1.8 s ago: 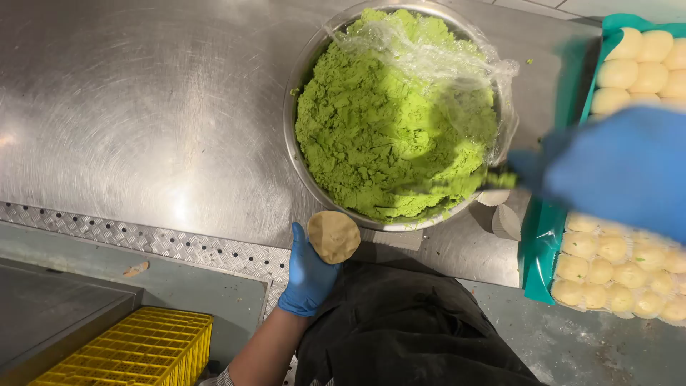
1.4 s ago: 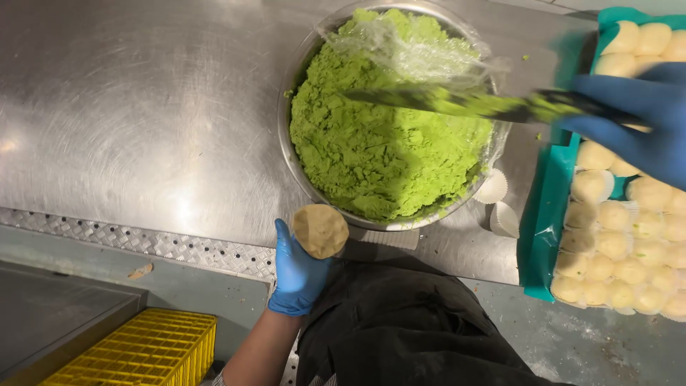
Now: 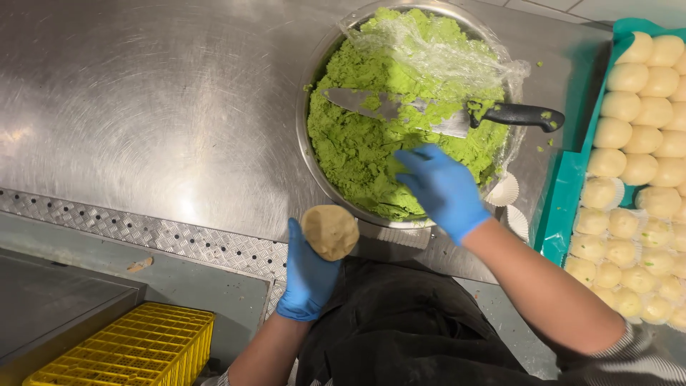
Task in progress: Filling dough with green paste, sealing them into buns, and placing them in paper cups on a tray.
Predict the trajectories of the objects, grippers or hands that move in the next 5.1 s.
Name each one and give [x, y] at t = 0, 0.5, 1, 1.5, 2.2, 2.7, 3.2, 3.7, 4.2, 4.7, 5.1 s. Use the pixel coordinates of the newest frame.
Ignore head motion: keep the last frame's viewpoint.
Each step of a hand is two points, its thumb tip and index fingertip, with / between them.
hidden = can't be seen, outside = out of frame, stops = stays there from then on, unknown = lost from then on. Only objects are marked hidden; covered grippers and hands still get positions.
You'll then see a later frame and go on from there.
dough piece with green filling: [329, 232] [386, 209] [378, 197] [399, 224] [436, 232] [406, 225] [476, 244] [651, 316] outside outside outside
portion of green paste: hidden [399, 212] [384, 195] [404, 221] [439, 232] [409, 225] [482, 243] [654, 322] outside outside outside
left hand: [289, 221]/[328, 208] [366, 200]/[389, 209] [387, 199]/[382, 178] [389, 213]/[404, 193] [432, 219]/[442, 205] [397, 220]/[407, 200] [469, 231]/[482, 219] [657, 315]/[651, 296] outside outside outside
right hand: [400, 177]/[398, 155] [407, 226]/[407, 193] [410, 207]/[413, 193] [444, 243]/[436, 219] [469, 189]/[505, 190] [478, 221]/[495, 187] [527, 265]/[538, 248] [658, 353]/[682, 348] outside outside outside

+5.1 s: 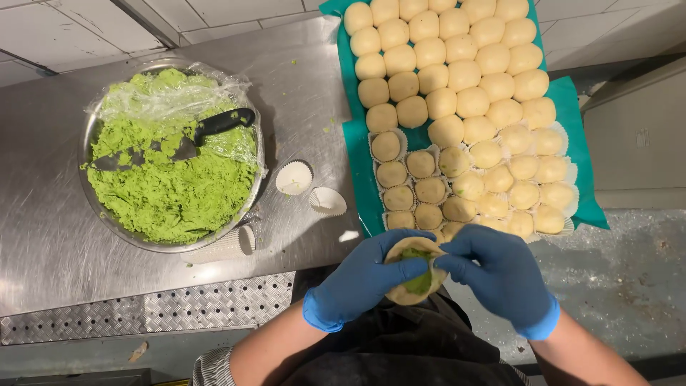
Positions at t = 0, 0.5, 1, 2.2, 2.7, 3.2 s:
dough piece with green filling: [414, 270] [431, 271] [429, 281] hidden hidden [435, 236]
portion of green paste: [417, 270] [436, 270] [425, 293] hidden hidden hidden
left hand: [422, 269]/[438, 250] [432, 257]/[451, 248] [439, 271]/[459, 251] unknown
right hand: [440, 267]/[446, 263] [458, 261]/[456, 255] [449, 292]/[448, 267] unknown

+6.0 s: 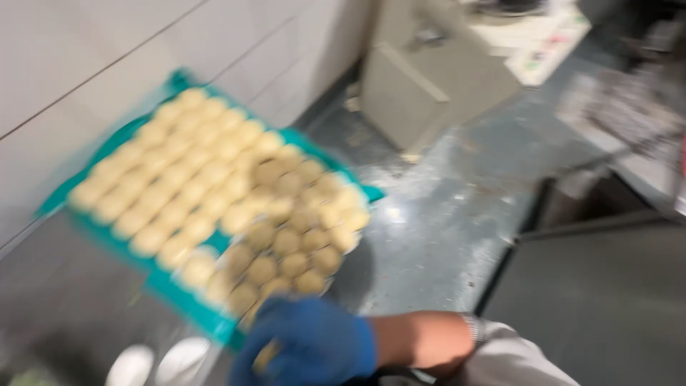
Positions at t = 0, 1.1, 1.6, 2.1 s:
dough piece with green filling: [266, 356] [295, 321] [298, 320] [283, 332]
left hand: [295, 380]/[298, 350] [303, 331]/[262, 265] [262, 319]/[281, 275] [248, 328]/[283, 298]
right hand: [268, 368]/[258, 350] [329, 306]/[306, 273] [328, 329]/[309, 280] [330, 287]/[296, 283]

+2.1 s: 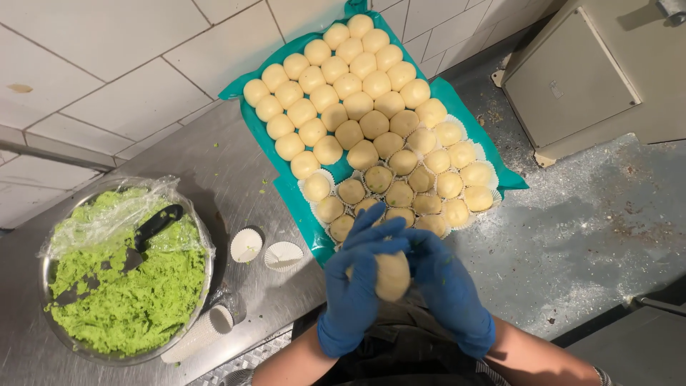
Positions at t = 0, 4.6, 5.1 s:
dough piece with green filling: [388, 273] [351, 292] [424, 263]
left hand: [374, 255]/[405, 244] [303, 262]/[385, 237] [296, 263]/[288, 243]
right hand: [443, 255]/[402, 237] [336, 320]/[315, 304] [420, 236]/[401, 248]

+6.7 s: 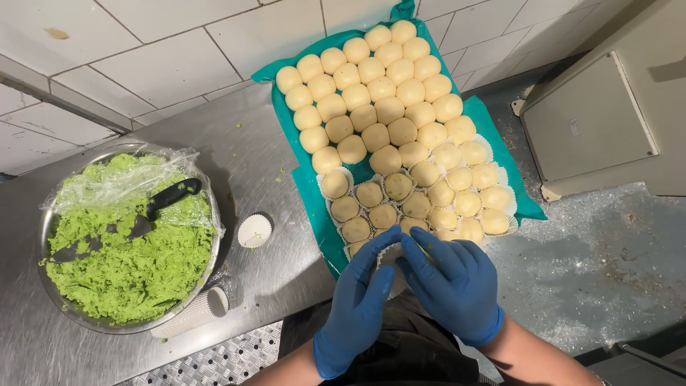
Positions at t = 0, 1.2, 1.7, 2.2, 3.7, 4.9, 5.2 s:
dough piece with green filling: hidden hidden hidden [369, 222] [381, 146] [354, 163] [354, 163]
nested white paper cups: [390, 255] [308, 241] [272, 235] stops
single white paper cup: hidden [357, 243] hidden hidden [380, 158] [354, 170] [354, 170]
plain dough ball: [386, 161] [386, 161] [386, 161] [386, 161] hidden [375, 153] [378, 157]
left hand: [388, 272]/[396, 235] [304, 220]/[307, 216] [328, 219]/[320, 208] [355, 215]/[354, 202] [316, 234]/[308, 213] [282, 247]/[288, 233] [287, 254]/[293, 237]
right hand: [405, 267]/[404, 239] [362, 236]/[367, 227] unknown

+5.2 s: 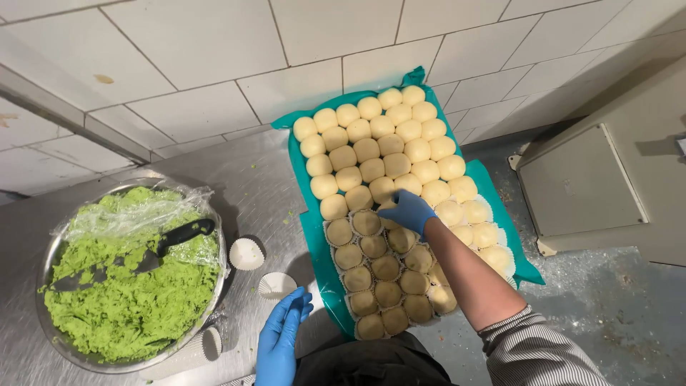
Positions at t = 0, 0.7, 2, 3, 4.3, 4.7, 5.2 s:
plain dough ball: [389, 212] [361, 268] [381, 314] [387, 325] [390, 325] [385, 320] [303, 338]
left hand: [293, 310]/[300, 291] [347, 279]/[357, 256] [368, 320]/[363, 288] [370, 323]/[369, 305] [379, 338]/[372, 313] [371, 332]/[358, 319] [293, 364]/[301, 307]
right hand: [381, 216]/[393, 198] [372, 294]/[381, 276] [383, 314]/[382, 294] [395, 323]/[389, 296] [401, 318]/[396, 300] [397, 320]/[393, 298] [333, 322]/[324, 310]

